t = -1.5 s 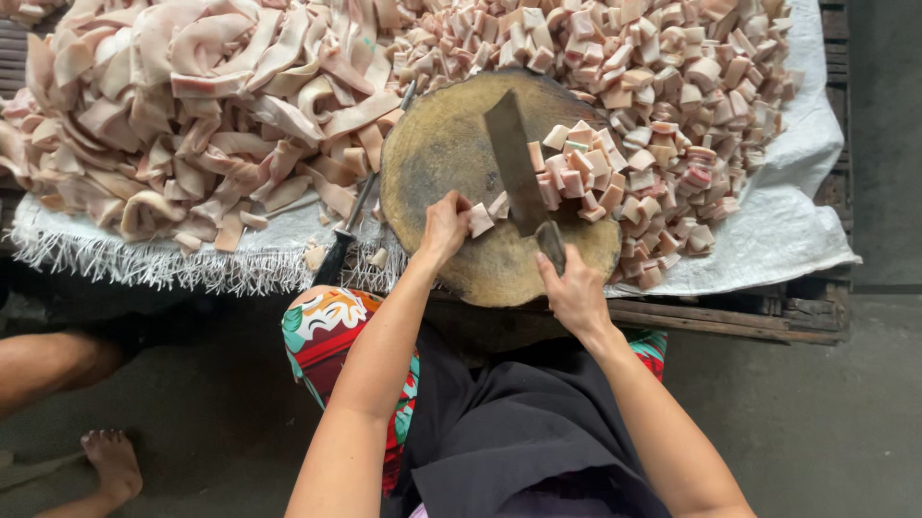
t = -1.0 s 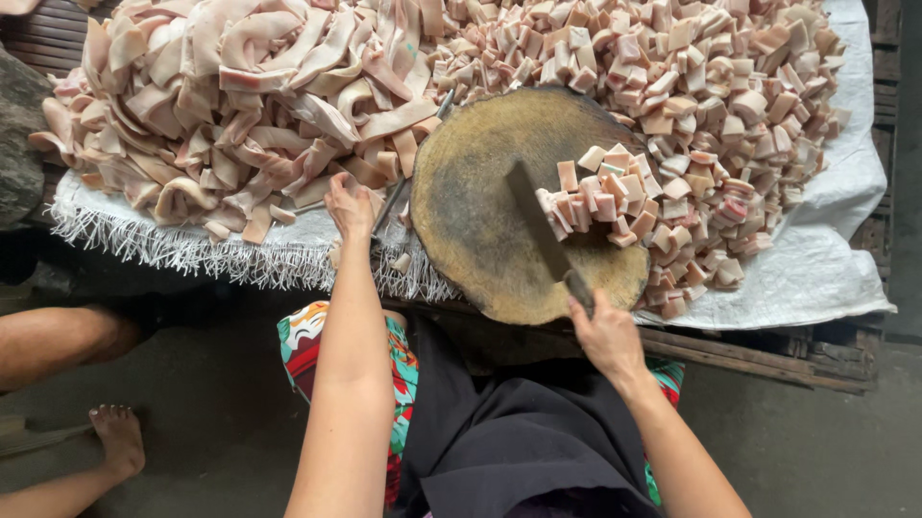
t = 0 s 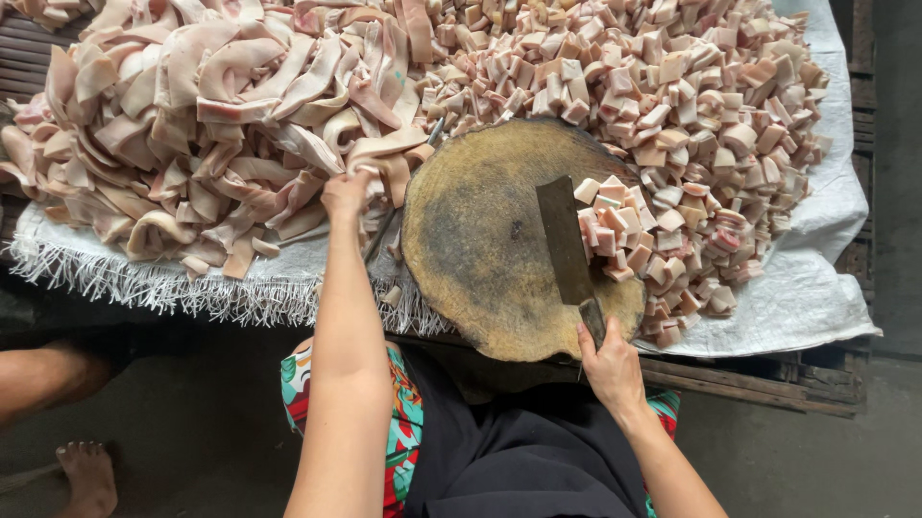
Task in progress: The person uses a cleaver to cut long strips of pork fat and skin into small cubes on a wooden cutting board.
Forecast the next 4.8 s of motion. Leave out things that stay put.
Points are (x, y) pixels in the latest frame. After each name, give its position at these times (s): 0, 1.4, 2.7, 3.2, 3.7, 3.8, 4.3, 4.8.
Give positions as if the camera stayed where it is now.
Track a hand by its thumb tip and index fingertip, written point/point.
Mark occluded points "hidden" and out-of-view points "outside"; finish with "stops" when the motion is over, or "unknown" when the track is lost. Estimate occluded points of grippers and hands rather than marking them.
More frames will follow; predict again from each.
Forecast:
steel cleaver: (569, 255) (662, 157) (608, 252) (610, 248) (609, 205) (593, 188) (612, 192) (571, 226)
pork fat strip: hidden (466, 244) (547, 247) (542, 244) (545, 251) (543, 251) (538, 252) (524, 251)
straight white pork fat strip: hidden (496, 205) (453, 195) stops
small heap of pork fat cubes: (615, 224) (699, 197) hidden hidden hidden hidden hidden hidden
left hand: (366, 173)/(360, 180) (475, 195)/(473, 208) (512, 264)/(504, 263) (515, 249)/(495, 235) (513, 251)/(505, 242) (508, 251)/(503, 242) (512, 249)/(509, 241) (509, 246)/(512, 233)
right hand: (581, 326)/(600, 323) (665, 237)/(677, 244) (612, 324)/(633, 325) (613, 321)/(631, 321) (615, 308)/(628, 304) (603, 300)/(617, 299) (615, 296)/(624, 294) (587, 309)/(597, 317)

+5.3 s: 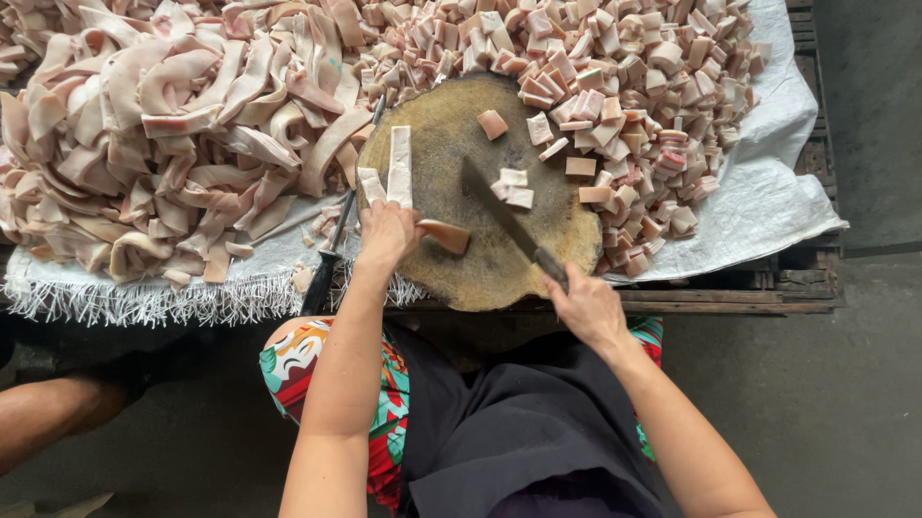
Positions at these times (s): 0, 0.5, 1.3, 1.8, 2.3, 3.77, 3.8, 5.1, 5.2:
steel cleaver: (509, 222) (562, 191) (509, 191) (519, 130) (512, 124) (542, 205) (543, 205) (481, 198) (482, 193)
pork fat strip with tan skin: (436, 233) (489, 215) (488, 216) (483, 216) (479, 215) hidden hidden hidden hidden
straight white pork fat strip: (401, 165) (401, 165) (401, 165) (401, 165) (401, 165) (470, 188) (478, 198) (466, 228) (461, 230)
left hand: (422, 228)/(415, 224) (439, 219)/(457, 191) (460, 225)/(455, 218) (461, 223)/(454, 218) (464, 218)/(459, 212) (447, 199)/(449, 199) (450, 204)/(452, 204) (444, 230)/(437, 226) (443, 230)/(436, 227)
right hand: (547, 277)/(565, 274) (579, 263)/(602, 263) (531, 256)/(552, 249) (535, 237)/(549, 237) (537, 233)/(549, 233) (564, 268)/(582, 270) (564, 268)/(582, 271) (509, 260)/(530, 254) (515, 260)/(535, 257)

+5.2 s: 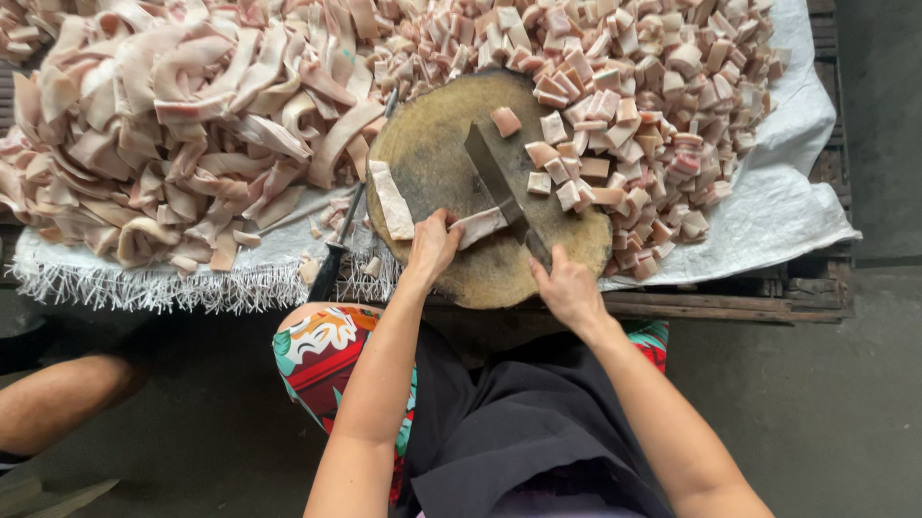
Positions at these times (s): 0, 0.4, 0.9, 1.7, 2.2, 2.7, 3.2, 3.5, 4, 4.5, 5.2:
steel cleaver: (501, 190) (520, 128) (528, 116) (479, 198) (504, 169) (540, 200) (554, 198) (542, 125) (520, 166) (501, 195) (479, 201)
curved white pork fat strip: (390, 201) (390, 201) (390, 201) (390, 201) (381, 182) (400, 190) (496, 213) (489, 208) (482, 214) (477, 216) (471, 222)
left hand: (459, 225)/(452, 222) (467, 217)/(459, 213) (468, 216)/(462, 212) (460, 211)/(455, 204) (409, 195)/(403, 183) (426, 205)/(413, 200) (470, 216)/(462, 206) stops
right hand: (531, 258)/(552, 256) (539, 243)/(556, 241) (546, 237)/(562, 237) (507, 262)/(529, 255) (534, 260)/(546, 260) (563, 267)/(578, 268) (567, 270)/(581, 272) (562, 237)/(578, 236) (548, 244)/(562, 247) (530, 263)/(547, 258) (510, 270)/(532, 267)

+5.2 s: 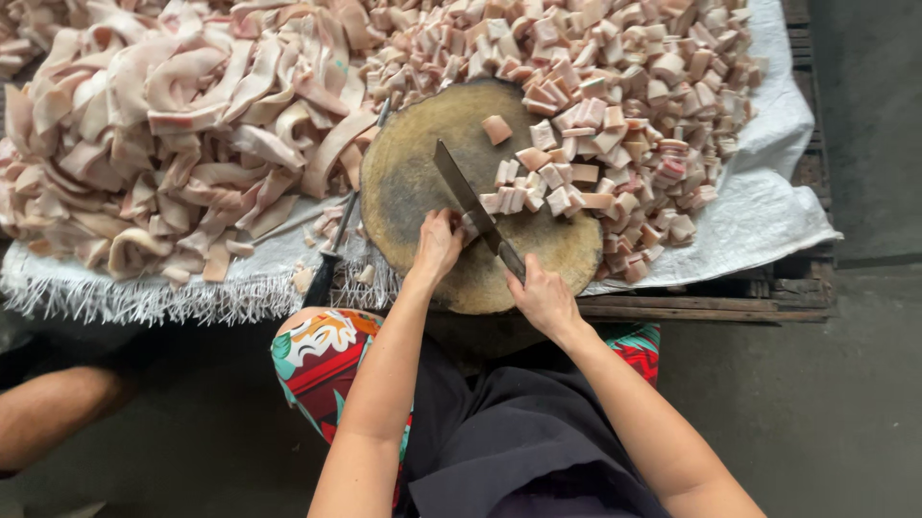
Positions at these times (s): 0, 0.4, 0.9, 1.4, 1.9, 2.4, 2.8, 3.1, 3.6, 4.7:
steel cleaver: (474, 206) (525, 194) (603, 165) (621, 103) (605, 213) (669, 38) (549, 168) (555, 166) (567, 174) (556, 163)
curved white pork fat strip: (467, 226) (466, 204) hidden hidden hidden hidden hidden hidden hidden hidden
handful of pork fat cubes: (536, 183) (535, 188) (541, 157) (526, 53) (524, 28) hidden hidden hidden hidden hidden
bunch of pork skin strips: hidden hidden hidden hidden hidden hidden (262, 77) (254, 61) (267, 62) (443, 120)
left hand: (463, 227)/(457, 217) (466, 207)/(457, 200) (563, 194)/(544, 137) (551, 77)/(573, 38) (535, 50)/(550, 18) (401, 54)/(393, 63) (263, 145)/(215, 122) (306, 122)/(257, 56) (289, 89)/(234, 48) (464, 139)/(408, 67)
right hand: (506, 273)/(528, 269) (551, 270)/(569, 269) (603, 247)/(617, 246) (621, 181)/(634, 182) (647, 268)/(662, 255) (678, 138)/(691, 139) (576, 233)/(594, 223) (574, 234)/(594, 225) (581, 239)/(597, 234) (572, 230)/(595, 223)

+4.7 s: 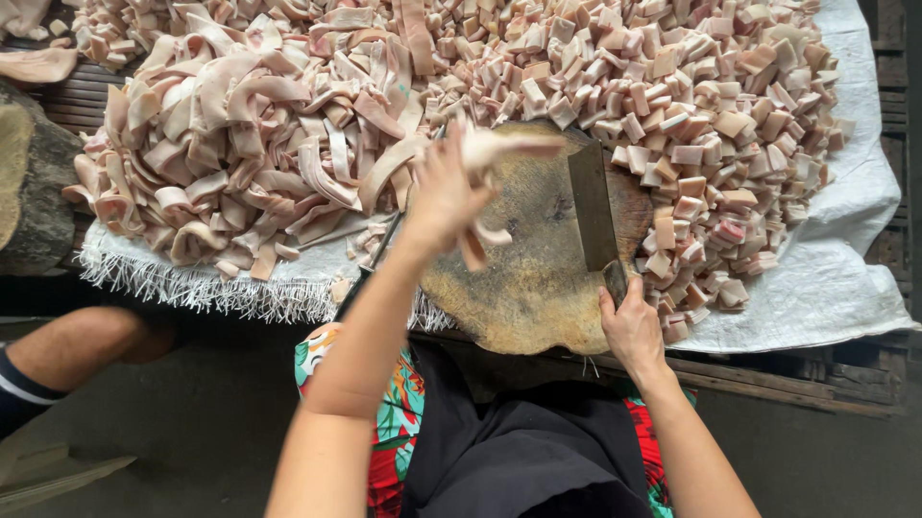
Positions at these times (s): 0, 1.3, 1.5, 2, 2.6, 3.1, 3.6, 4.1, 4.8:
steel cleaver: (595, 219) (595, 218) (593, 222) (613, 263) (613, 268) (656, 261) (617, 262) (667, 170) (649, 176)
bunch of pork skin strips: (483, 170) (470, 217) (477, 219) (477, 212) stops
small bunch of pork skin strips: hidden (368, 165) (441, 206) (444, 203) (443, 216) stops
narrow white pork fat strip: hidden hidden hidden hidden (468, 179) (576, 266) (559, 264) (575, 256) (568, 251)
left hand: (501, 190)/(457, 116) (385, 173)/(370, 143) (492, 249)/(469, 186) (449, 235)/(463, 217) (475, 192)/(477, 172) (529, 242)/(539, 230) (532, 253)/(533, 250) (540, 270)/(532, 258) (539, 251)/(535, 244)
right hand: (601, 290)/(627, 285) (601, 292)/(629, 282) (601, 289)/(627, 278) (617, 336)/(642, 331) (615, 340)/(639, 338) (645, 342)/(659, 335) (624, 339)/(643, 331) (667, 295)/(695, 279) (643, 290)/(661, 284)

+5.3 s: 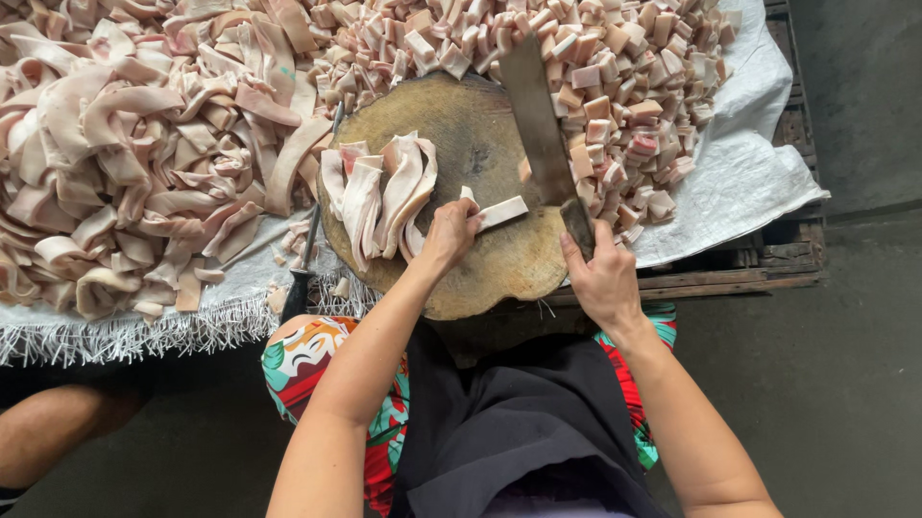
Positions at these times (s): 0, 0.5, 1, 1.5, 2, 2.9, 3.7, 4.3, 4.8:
steel cleaver: (543, 137) (518, 159) (503, 182) (496, 253) (533, 207) (540, 204) stops
bunch of pork skin strips: (390, 194) (390, 194) (390, 194) (390, 189) (384, 175) (376, 189) stops
pinkish pork skin strip: hidden hidden (408, 236) (408, 236) (408, 236) (442, 220) (476, 202) (501, 229) (471, 204)
left hand: (480, 217)/(473, 213) (482, 218)/(479, 213) (481, 219)/(477, 213) (412, 205)/(414, 195) (382, 186)/(371, 169) (430, 210)/(425, 208) (467, 226)/(482, 183) (499, 245)/(463, 218) (448, 212)/(445, 215)
right hand: (563, 238)/(578, 230) (547, 242)/(564, 238) (534, 253)/(551, 252) (541, 314)/(556, 304) (560, 278)/(580, 274) (564, 276)/(583, 269) (564, 274)/(583, 269) stops

